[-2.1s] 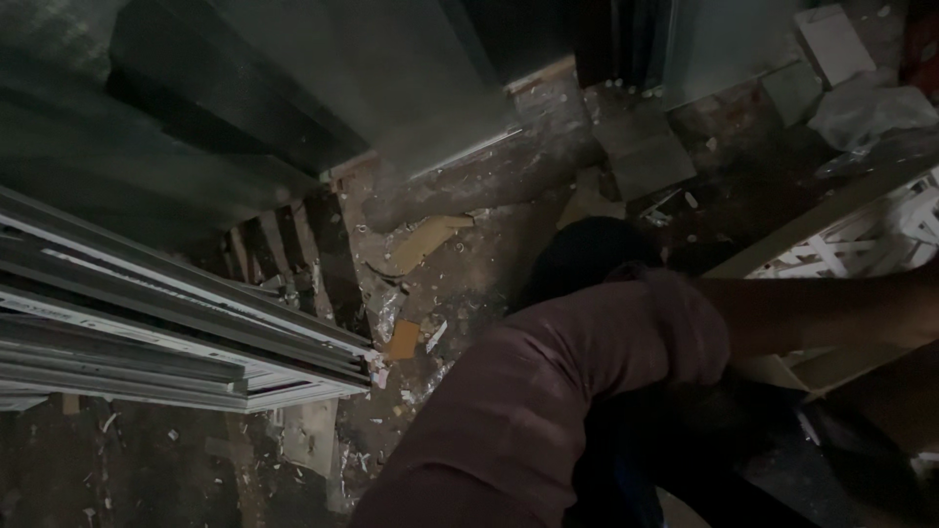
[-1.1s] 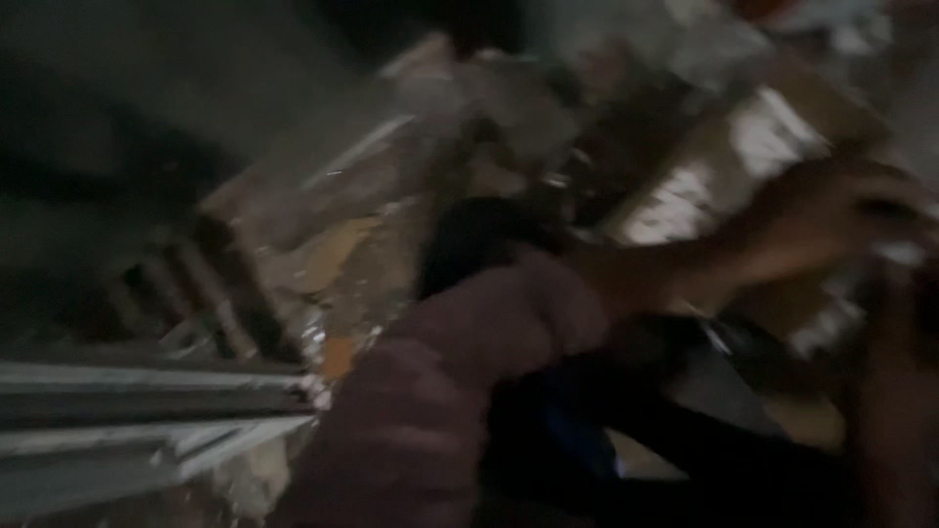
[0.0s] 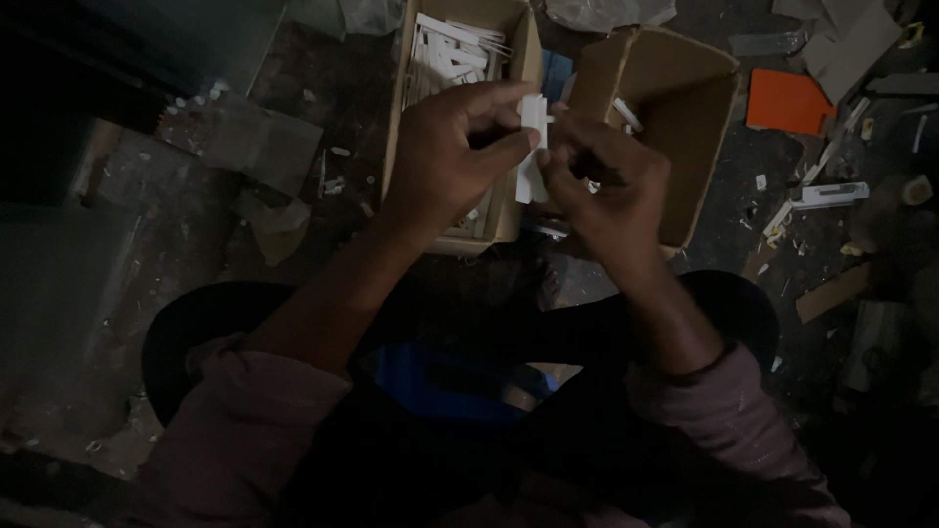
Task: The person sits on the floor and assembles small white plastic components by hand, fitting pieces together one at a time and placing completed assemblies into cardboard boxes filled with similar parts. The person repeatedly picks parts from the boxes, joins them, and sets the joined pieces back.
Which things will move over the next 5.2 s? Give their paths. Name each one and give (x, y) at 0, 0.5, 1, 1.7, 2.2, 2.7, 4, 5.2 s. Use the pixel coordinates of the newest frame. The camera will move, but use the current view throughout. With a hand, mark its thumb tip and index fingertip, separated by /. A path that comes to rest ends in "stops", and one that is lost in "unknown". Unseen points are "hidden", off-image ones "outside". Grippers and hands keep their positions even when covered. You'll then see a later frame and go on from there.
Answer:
white plastic latch assembly: (531, 147) (531, 146) (507, 109) (509, 104) (482, 91) (454, 77) hidden hidden
left hand: (533, 140)/(531, 87) (531, 126)/(529, 88) (473, 63)/(491, 61) (460, 75)/(480, 57) (476, 75)/(474, 62) (414, 110)/(418, 73) (454, 121)/(455, 133) (455, 149)/(448, 147)
right hand: (546, 157)/(558, 109) (536, 152)/(550, 107) (538, 151)/(515, 148) (540, 159)/(521, 173) (466, 127)/(443, 100) (503, 144)/(495, 131) (653, 156)/(671, 133) (632, 170)/(644, 145)

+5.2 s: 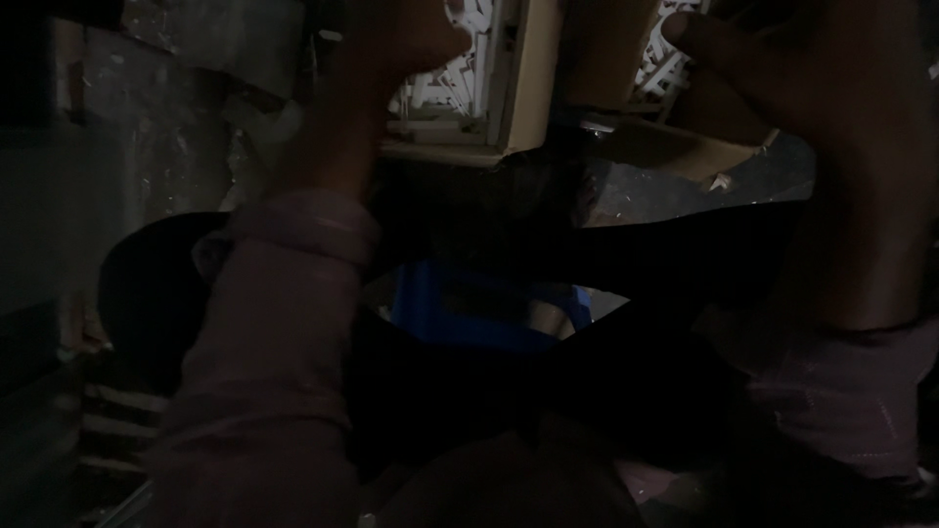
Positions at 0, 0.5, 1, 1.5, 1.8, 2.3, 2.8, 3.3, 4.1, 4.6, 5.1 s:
white slotted plastic sleeve: hidden hidden hidden hidden hidden hidden hidden (475, 9) (510, 1) outside outside
left hand: (463, 23)/(454, 20) (450, 47)/(446, 62) (442, 55)/(443, 68) (446, 50)/(457, 35) (448, 54)/(457, 59) (453, 71)/(469, 55) (440, 61)/(452, 58) (487, 45)/outside (527, 21)/outside outside outside
right hand: (702, 44)/outside (685, 49)/outside (656, 52)/outside (646, 45)/outside (626, 51)/outside (619, 53)/outside (619, 58)/(662, 7) (619, 59)/(646, 4) (553, 12)/outside (559, 15)/outside (545, 27)/outside

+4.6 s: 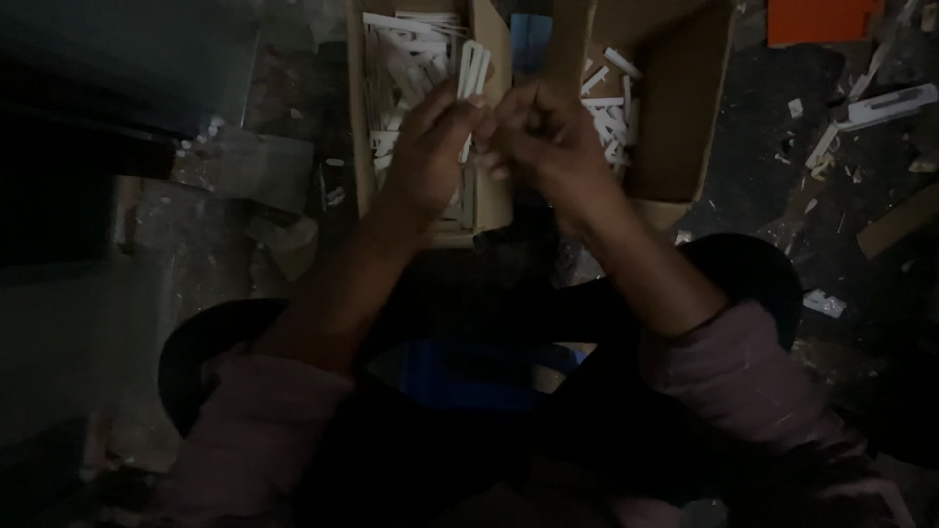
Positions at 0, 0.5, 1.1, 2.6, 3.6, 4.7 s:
white slotted plastic sleeve: (467, 85) (464, 90) (467, 61) (500, 88) (542, 83) (532, 59)
white pronged plastic insert: (480, 88) (484, 99) (497, 90) (515, 94) (550, 85) (538, 65)
left hand: (471, 100)/(490, 87) (469, 101)/(493, 98) (456, 91)/(472, 67) (504, 125)/(496, 68) (520, 156)/(518, 81) (466, 86)/(481, 67)
right hand: (499, 128)/(501, 117) (489, 137)/(495, 102) (503, 119)/(505, 91) (516, 115)/(511, 87) (549, 94)/(539, 61) (601, 59)/(579, 44)

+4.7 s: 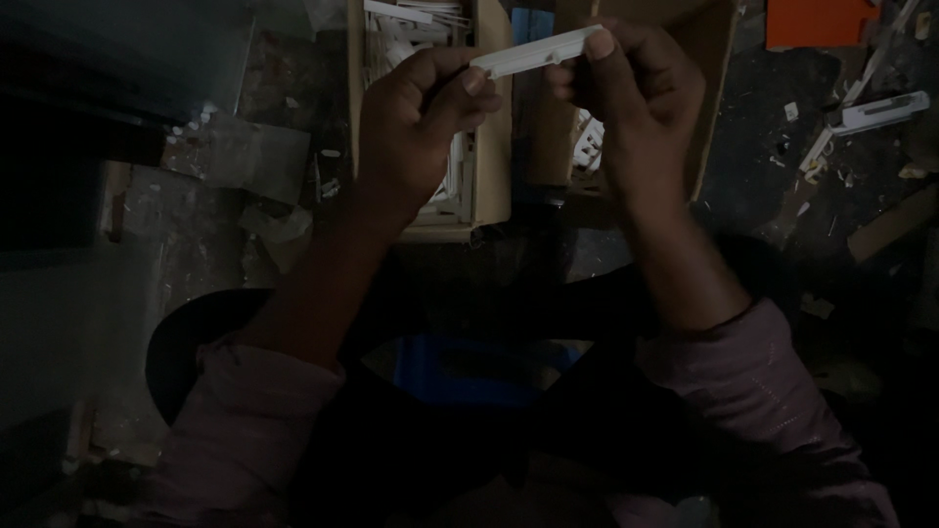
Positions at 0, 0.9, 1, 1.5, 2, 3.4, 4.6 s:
white slotted plastic sleeve: (537, 51) (477, 64) (478, 69) (477, 70) (478, 70) (478, 80) hidden
white pronged plastic insert: (543, 57) (481, 70) (483, 74) (482, 75) (483, 76) (482, 84) hidden
left hand: (470, 77)/(484, 59) (430, 54)/(433, 9) (433, 53)/(441, 13) (458, 66)/(465, 38) (462, 67)/(456, 12) (436, 49)/(452, 25) (437, 88)/(424, 70)
right hand: (607, 53)/(585, 38) (523, 113)/(506, 117) (520, 119)/(505, 122) (510, 125)/(502, 132) (508, 126)/(500, 135) (514, 130)/(506, 134) (677, 74)/(695, 43)

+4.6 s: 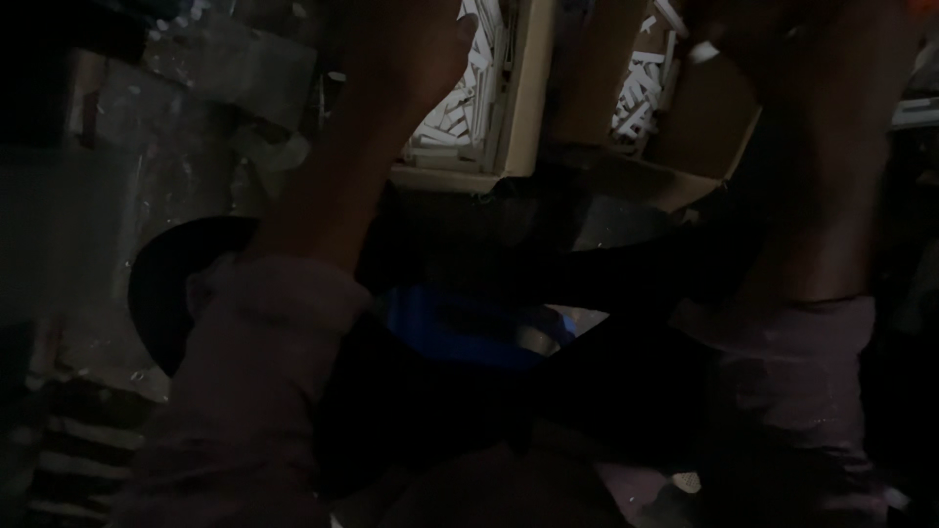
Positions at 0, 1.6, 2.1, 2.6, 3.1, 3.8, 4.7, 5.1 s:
white slotted plastic sleeve: hidden (480, 3) (480, 2) outside outside outside outside outside
white pronged plastic insert: hidden outside outside (482, 25) (506, 37) outside (577, 4) (585, 10)
left hand: (476, 13)/outside outside (475, 8)/outside outside outside (548, 5)/outside (557, 25)/outside (567, 45)/outside
right hand: (748, 35)/(777, 0) (611, 65)/(621, 41) (602, 57)/(627, 42) (495, 85)/(510, 49) (513, 85)/(525, 81) (601, 51)/(602, 41) (585, 54)/(587, 54) (585, 60)/(583, 51)

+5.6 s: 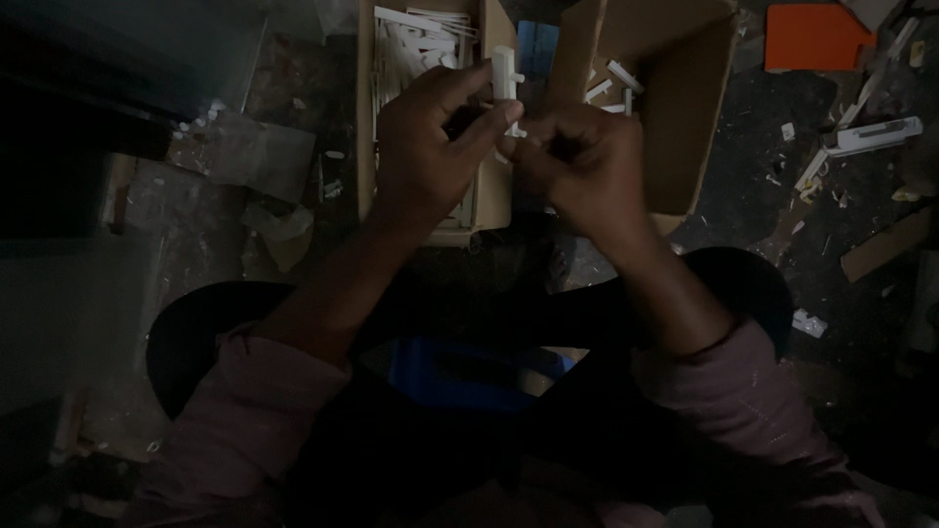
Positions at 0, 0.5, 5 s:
white slotted plastic sleeve: (502, 88) (483, 74) hidden
white pronged plastic insert: (512, 94) (489, 85) hidden
left hand: (513, 110)/(500, 68) (483, 73)/(484, 45) unknown
right hand: (511, 138)/(525, 153) (520, 127)/(507, 105) (553, 190)/(570, 145)

